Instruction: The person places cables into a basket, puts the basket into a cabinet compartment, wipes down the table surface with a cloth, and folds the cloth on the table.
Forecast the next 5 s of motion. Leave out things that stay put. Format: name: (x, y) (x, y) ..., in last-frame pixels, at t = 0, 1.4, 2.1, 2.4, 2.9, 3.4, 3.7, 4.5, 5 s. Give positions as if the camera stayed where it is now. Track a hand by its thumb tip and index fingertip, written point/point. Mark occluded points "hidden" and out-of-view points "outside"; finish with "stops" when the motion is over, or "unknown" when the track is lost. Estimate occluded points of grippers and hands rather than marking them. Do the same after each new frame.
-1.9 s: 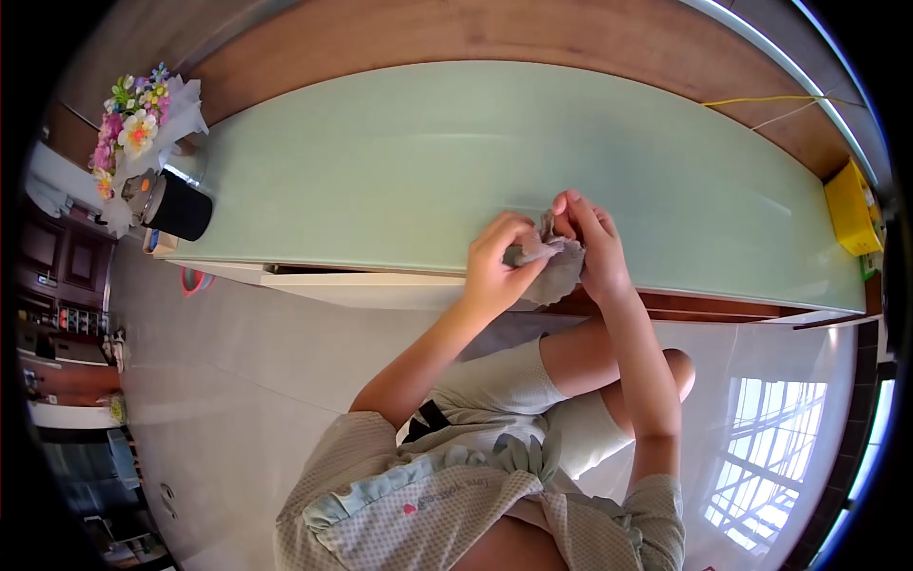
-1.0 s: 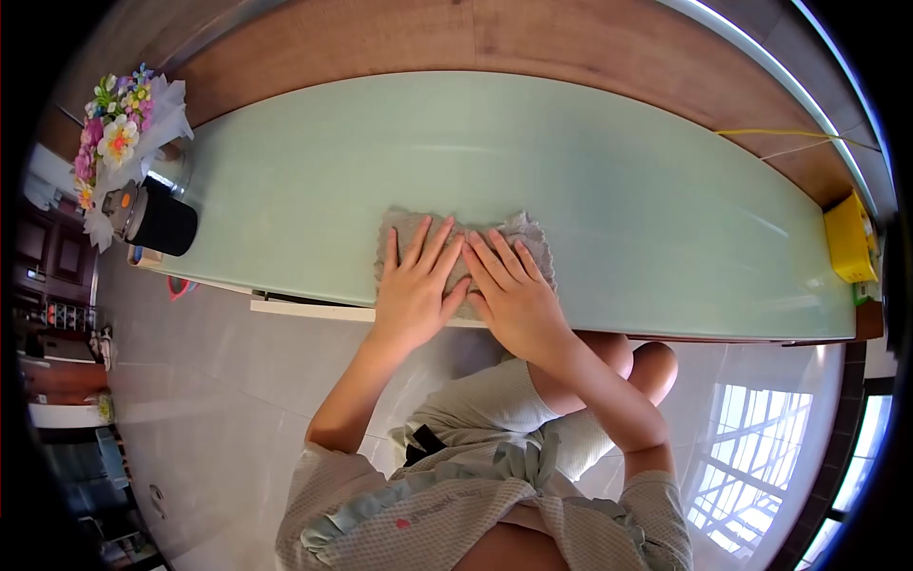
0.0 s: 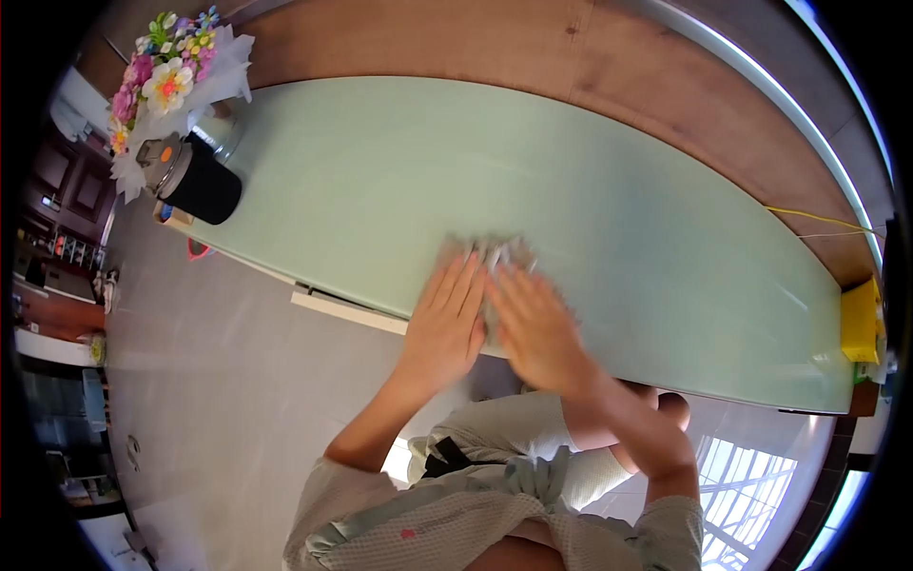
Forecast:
gray cleaning cloth: (494, 290) (487, 175) (569, 296) (572, 232) (583, 294) (555, 263) (446, 291) (464, 206) (537, 257)
left hand: (478, 319)/(482, 269) (469, 186)/(468, 148) (557, 318)/(565, 268) (558, 248)/(563, 204) (563, 317)/(575, 268) (538, 281)/(541, 236) (430, 319)/(423, 273) (459, 223)/(450, 180) (529, 282)/(525, 232)
right hand: (499, 326)/(494, 280) (485, 204)/(484, 165) (567, 339)/(574, 288) (569, 261)/(577, 218) (585, 327)/(594, 276) (550, 293)/(553, 244) (447, 329)/(435, 281) (472, 233)/(465, 191) (543, 292)/(542, 244)

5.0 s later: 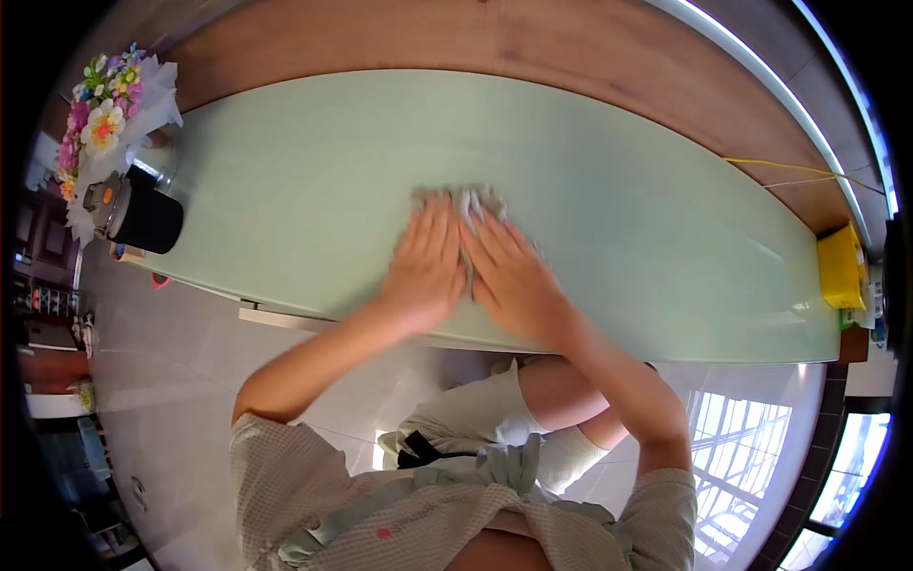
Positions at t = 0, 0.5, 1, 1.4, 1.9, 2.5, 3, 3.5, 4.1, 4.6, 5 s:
gray cleaning cloth: (465, 240) (508, 257) (502, 100) (546, 101) (549, 106) (581, 191) (560, 110) (633, 144) (587, 194) (564, 238) (604, 181)
left hand: (460, 267)/(450, 216) (494, 286)/(496, 232) (485, 112)/(490, 81) (534, 116)/(541, 87) (538, 120)/(541, 92) (561, 216)/(572, 173) (544, 117)/(551, 90) (624, 159)/(627, 132) (569, 234)/(576, 187) (539, 297)/(544, 238) (592, 216)/(592, 172)
right hand: (475, 276)/(467, 226) (512, 301)/(510, 247) (498, 119)/(500, 89) (545, 115)/(548, 90) (548, 122)/(552, 96) (578, 214)/(585, 176) (569, 126)/(572, 100) (631, 152)/(636, 129) (585, 211)/(589, 174) (550, 267)/(548, 219) (598, 197)/(596, 158)

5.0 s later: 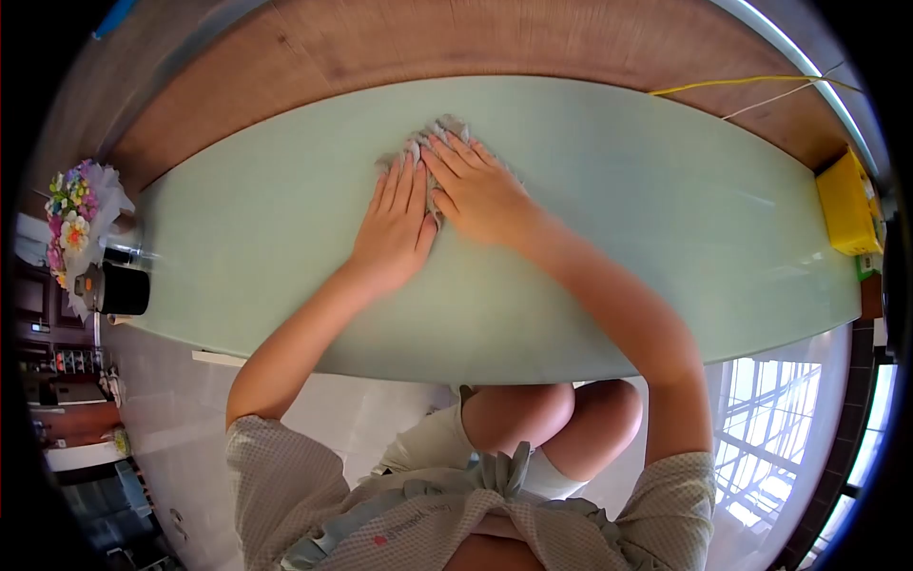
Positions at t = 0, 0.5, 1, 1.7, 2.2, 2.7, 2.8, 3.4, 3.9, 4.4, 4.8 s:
gray cleaning cloth: (439, 171) (469, 308) (565, 320) (551, 238) (538, 112) (621, 106) (631, 108) (635, 111) (605, 257) (594, 218) (526, 347)
left hand: (428, 217)/(419, 167) (464, 375)/(450, 315) (547, 384)/(550, 323) (530, 288)/(533, 228) (530, 140)/(525, 100) (614, 129)/(610, 92) (627, 130)/(624, 93) (631, 136)/(628, 100) (581, 317)/(591, 253) (571, 260)/(577, 200) (495, 398)/(506, 340)
right hand: (434, 193)/(429, 148) (471, 350)/(458, 298) (560, 363)/(564, 308) (549, 275)/(553, 222) (540, 133)/(537, 98) (621, 124)/(616, 96) (632, 127)/(629, 100) (641, 135)/(640, 105) (594, 301)/(604, 249) (582, 248)/(592, 202) (514, 385)/(523, 332)

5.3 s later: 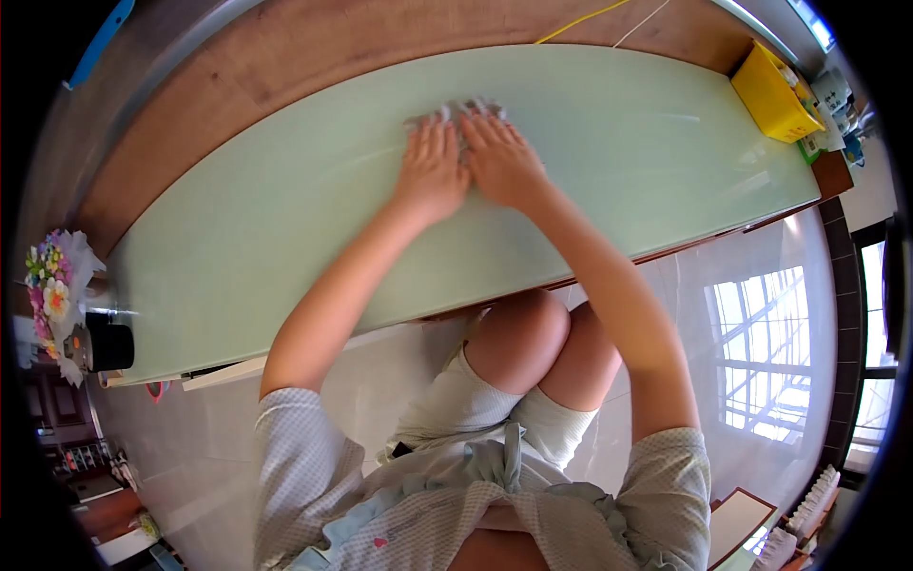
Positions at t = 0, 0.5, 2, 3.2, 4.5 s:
gray cleaning cloth: (461, 137) (462, 233) (668, 200) (664, 175) (589, 74)
left hand: (459, 166)/(446, 126) (451, 287)/(439, 230) (668, 231)/(660, 187) (662, 213)/(655, 167) (594, 90)/(572, 63)
right hand: (469, 156)/(467, 121) (464, 263)/(458, 217) (671, 217)/(669, 180) (664, 195)/(658, 161) (599, 88)/(591, 66)

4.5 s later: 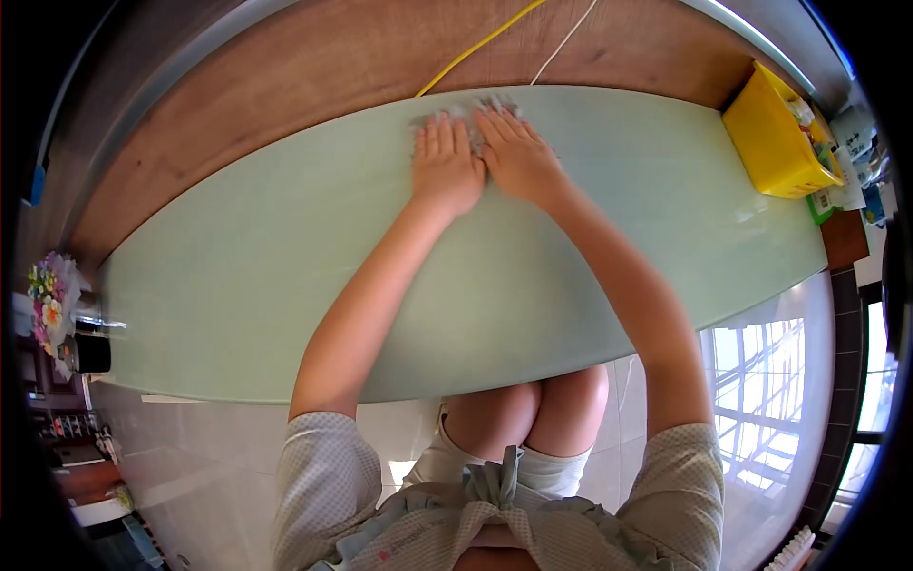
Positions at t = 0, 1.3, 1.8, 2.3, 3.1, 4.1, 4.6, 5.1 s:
gray cleaning cloth: (472, 133) (539, 121) (557, 176) (546, 184) (575, 344) (317, 398) (345, 391) (407, 370)
left hand: (474, 156)/(451, 120) (530, 147)/(525, 110) (548, 216)/(543, 167) (540, 218)/(534, 169) (565, 381)/(568, 332) (328, 412)/(297, 393) (360, 419)/(333, 398) (417, 393)/(400, 368)
right hand: (484, 151)/(482, 119) (545, 143)/(544, 109) (563, 199)/(564, 159) (551, 205)/(551, 164) (579, 368)/(584, 327) (333, 417)/(309, 402) (362, 414)/(342, 398) (413, 393)/(406, 367)

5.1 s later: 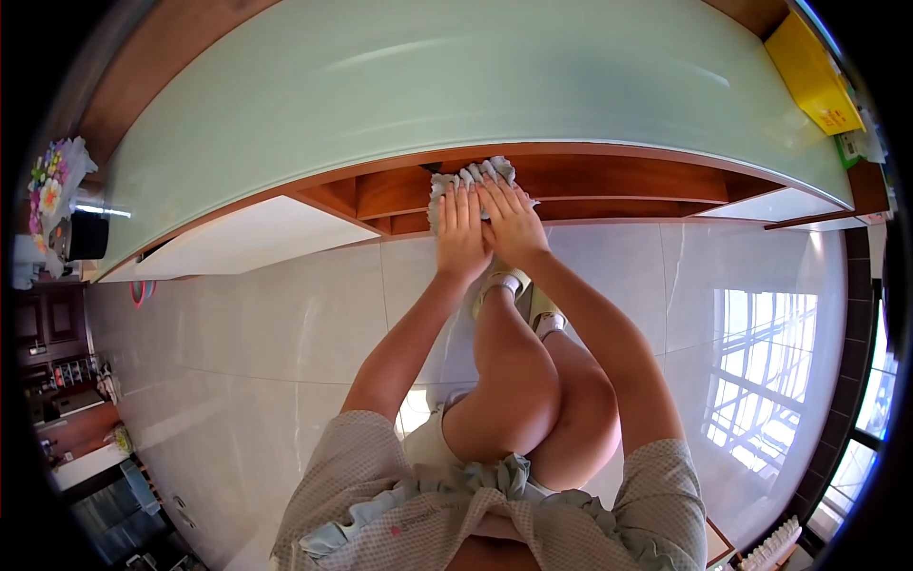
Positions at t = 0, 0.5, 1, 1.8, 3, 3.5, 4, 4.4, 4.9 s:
gray cleaning cloth: (478, 193) (457, 195) (513, 177) (583, 178) (711, 178) (707, 202) (753, 260) (763, 158) (762, 148)
left hand: (485, 226)/(471, 189) (460, 237)/(450, 198) (506, 193)/(497, 163) (576, 198)/(571, 163) (706, 195)/(713, 172) (693, 217)/(708, 202) (747, 251)/(745, 238) (747, 129)/(757, 118) (752, 188)/(760, 138)
right hand: (482, 224)/(479, 187) (468, 230)/(462, 190) (511, 192)/(515, 162) (575, 187)/(580, 156) (707, 188)/(716, 173) (703, 218)/(712, 200) (768, 252)/(763, 246) (785, 155)/(782, 142) (765, 171)/(770, 136)

